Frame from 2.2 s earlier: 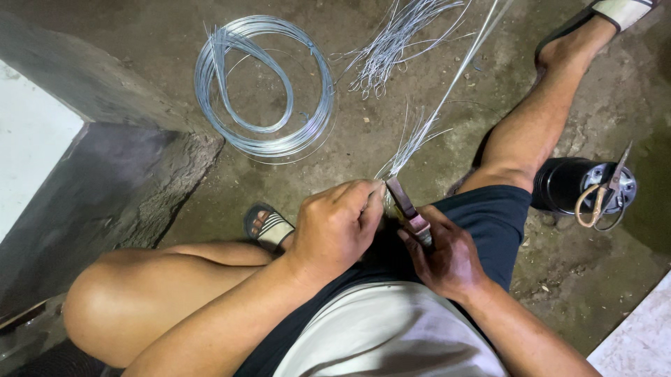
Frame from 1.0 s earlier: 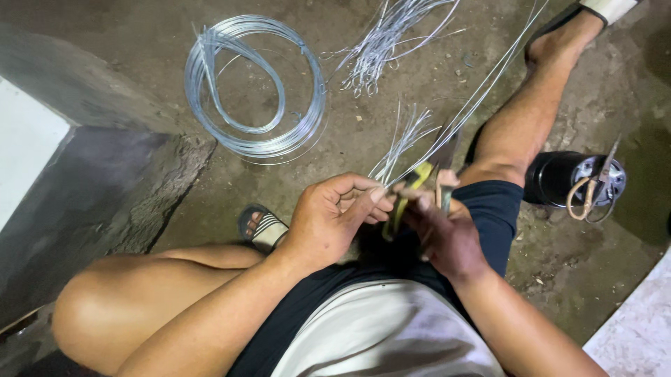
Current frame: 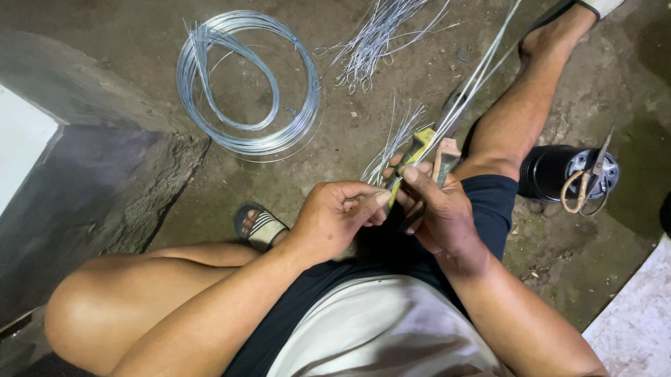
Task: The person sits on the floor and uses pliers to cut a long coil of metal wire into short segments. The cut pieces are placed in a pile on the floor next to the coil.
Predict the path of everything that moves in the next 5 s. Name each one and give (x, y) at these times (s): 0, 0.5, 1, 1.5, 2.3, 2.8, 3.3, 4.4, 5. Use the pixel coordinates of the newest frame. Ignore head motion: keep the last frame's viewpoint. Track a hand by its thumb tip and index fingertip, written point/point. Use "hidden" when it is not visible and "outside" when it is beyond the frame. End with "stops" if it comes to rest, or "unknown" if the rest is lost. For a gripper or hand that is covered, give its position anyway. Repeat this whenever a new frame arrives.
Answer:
pliers with yellow and pink handles: (437, 143) (429, 149) (428, 159) (521, 181) (517, 169) (517, 168) (517, 166) (455, 179) (474, 135)
small bunch of silver wire strands: (451, 119) (450, 112) (449, 114) (378, 112) (394, 139) (401, 139) (398, 153) stops
small bunch of silver wire strands: hidden hidden hidden hidden hidden hidden (380, 152) (384, 154) (432, 148)
left hand: (383, 200)/(389, 205) (388, 196)/(392, 194) (382, 193)/(386, 196) (355, 131)/(358, 138) (353, 179)/(350, 175) (349, 163)/(348, 158) (353, 199)/(349, 196) (375, 173)/(373, 176) (371, 195)/(380, 196)
right hand: (413, 172)/(398, 162) (399, 180)/(391, 177) (405, 176)/(396, 187) (503, 190)/(494, 189) (502, 181)/(488, 181) (503, 180)/(489, 178) (501, 180)/(488, 177) (428, 203)/(438, 219) (429, 150)/(449, 171)

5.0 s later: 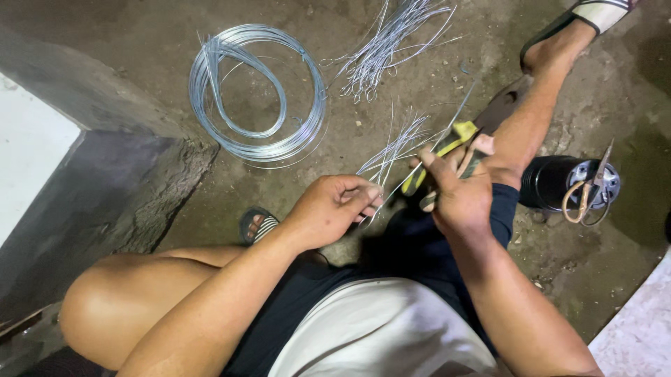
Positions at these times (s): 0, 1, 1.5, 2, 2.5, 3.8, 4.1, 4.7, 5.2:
pliers with yellow and pink handles: (472, 137) (497, 121) (421, 212) (404, 222) stops
small bunch of silver wire strands: (432, 150) (447, 135) (399, 143) (402, 147) (406, 149) (430, 150) (432, 150) (474, 132) (481, 120)
left hand: (373, 194)/(382, 195) (371, 199)/(374, 180) (358, 191)/(356, 177) (357, 197)/(362, 171) (351, 203)/(360, 172) (364, 198)/(368, 199) (366, 197)/(373, 206) (365, 191)/(380, 207) (365, 192)/(380, 206)
right hand: (429, 151)/(448, 172) (444, 138)/(465, 117) (405, 232)/(403, 222) (395, 243)/(400, 232) (401, 241)/(407, 226) (400, 247)/(396, 236) (398, 247)/(398, 228) (401, 239)/(398, 222) (394, 248)/(386, 236)

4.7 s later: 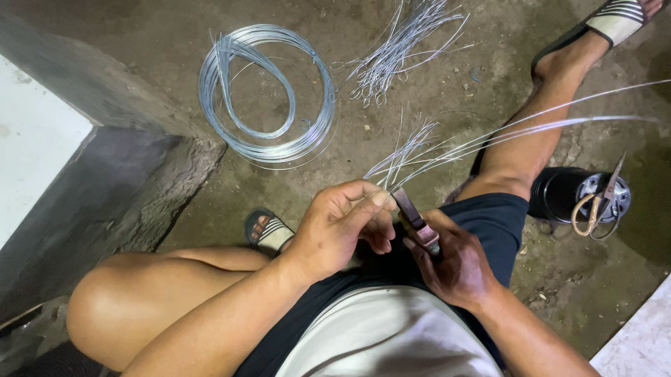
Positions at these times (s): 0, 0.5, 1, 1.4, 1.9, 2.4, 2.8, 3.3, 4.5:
pliers with yellow and pink handles: (421, 228) (422, 227) (421, 228) (422, 230) (425, 232) (427, 231) (429, 234) (458, 183) (424, 209)
small bunch of silver wire strands: (491, 139) (499, 127) (499, 130) (501, 121) (505, 121) (502, 134) (476, 160) (479, 181) (456, 105)
left hand: (380, 195)/(393, 211) (380, 195)/(394, 210) (379, 196)/(393, 212) (378, 198)/(391, 210) (381, 203)/(392, 218) (384, 210)/(396, 225) (387, 213)/(397, 233) (403, 218)/(416, 212) (365, 177)/(377, 167)
right hand: (411, 243)/(409, 226) (405, 252)/(397, 240) (408, 251)/(399, 233) (408, 246)/(403, 224) (408, 244)/(403, 218) (409, 238)/(404, 221) (408, 237)/(406, 229) (440, 215)/(420, 204) (429, 236)/(405, 229)

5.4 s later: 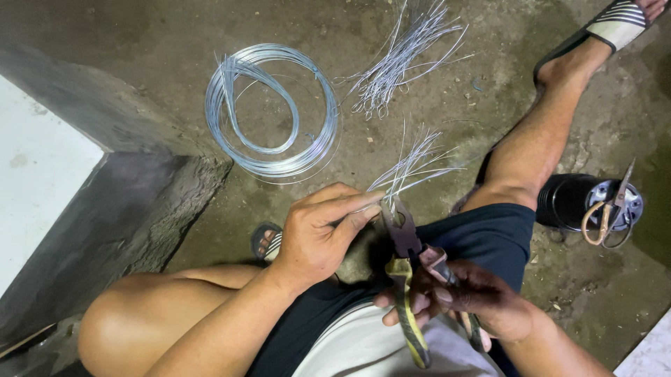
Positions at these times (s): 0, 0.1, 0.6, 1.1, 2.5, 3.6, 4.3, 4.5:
pliers with yellow and pink handles: (413, 261) (413, 261) (419, 269) (421, 271) (454, 175) (527, 201) (520, 192) (520, 190)
small bunch of silver wire strands: (419, 181) (421, 182) (423, 185) (425, 185) (493, 112) (376, 135) (397, 166) (402, 168)
left hand: (370, 213)/(380, 193) (370, 213)/(379, 193) (373, 222)/(382, 202) (376, 225)/(384, 205) (385, 210)/(402, 219) (368, 155)/(369, 160) (356, 187)/(355, 185) (359, 193)/(357, 182)
right hand: (442, 297)/(396, 281) (444, 295)/(398, 279) (446, 294)/(419, 309) (444, 298)/(427, 310) (409, 190)/(441, 219) (509, 209)/(495, 213) (508, 206)/(500, 195) (506, 204)/(498, 193)

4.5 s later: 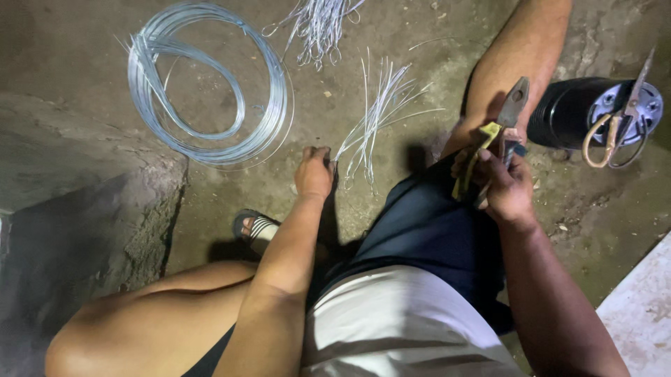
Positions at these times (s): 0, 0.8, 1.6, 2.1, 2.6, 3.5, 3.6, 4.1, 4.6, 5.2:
pliers with yellow and pink handles: (499, 133) (489, 129) (422, 167) (385, 154) (381, 201) (359, 228) (355, 231) (358, 231) (358, 231) (366, 215)
pair of silver wire strands: hidden (373, 121) (365, 108) (387, 92) (349, 148) (373, 99) (374, 111) (389, 121) (341, 99) (332, 87)
left hand: (333, 163)/(327, 151) (354, 181)/(349, 172) (334, 200)/(344, 196) (332, 220)/(339, 213) (256, 226)/(250, 209) (250, 235)/(248, 221) (253, 231)/(249, 221) (258, 236)/(247, 214) (267, 232)/(260, 206) (274, 225)/(272, 206)
right hand: (485, 152)/(475, 139) (473, 147)/(459, 150) (391, 196)/(400, 196) (346, 175)/(380, 203) (374, 234)/(362, 217) (353, 255)/(356, 238) (348, 257)/(351, 241) (353, 256)/(355, 240) (358, 254)/(363, 233) (378, 241)/(378, 219)

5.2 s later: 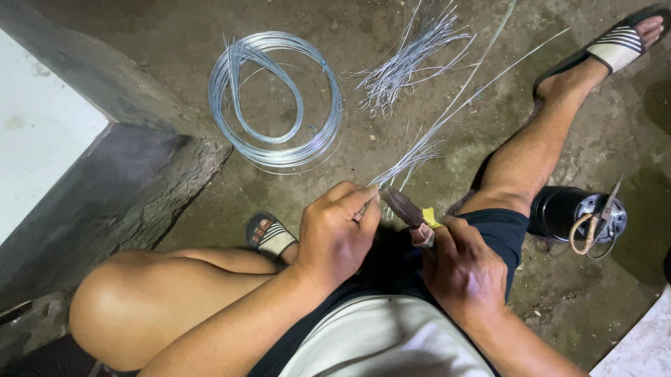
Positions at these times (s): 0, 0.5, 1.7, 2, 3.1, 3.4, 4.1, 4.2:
pliers with yellow and pink handles: (423, 225) (422, 230) (421, 235) (422, 235) (422, 239) (424, 239) (421, 234) (421, 234)
pair of silver wire strands: (448, 115) (465, 134) (495, 151) (497, 134) (505, 135) (494, 131) stops
left hand: (375, 203)/(379, 187) (380, 199)/(374, 204) (387, 205)/(392, 208) (386, 204)/(392, 211) (380, 209)/(391, 216) (386, 208)/(397, 219) (377, 210)/(384, 195) (379, 208)/(384, 197)
right hand: (427, 250)/(434, 230) (416, 249)/(422, 237) (413, 258)/(413, 238) (411, 255)/(413, 237) (408, 250)/(406, 229) (409, 250)/(406, 228) (411, 249)/(412, 232) (410, 250)/(411, 233)

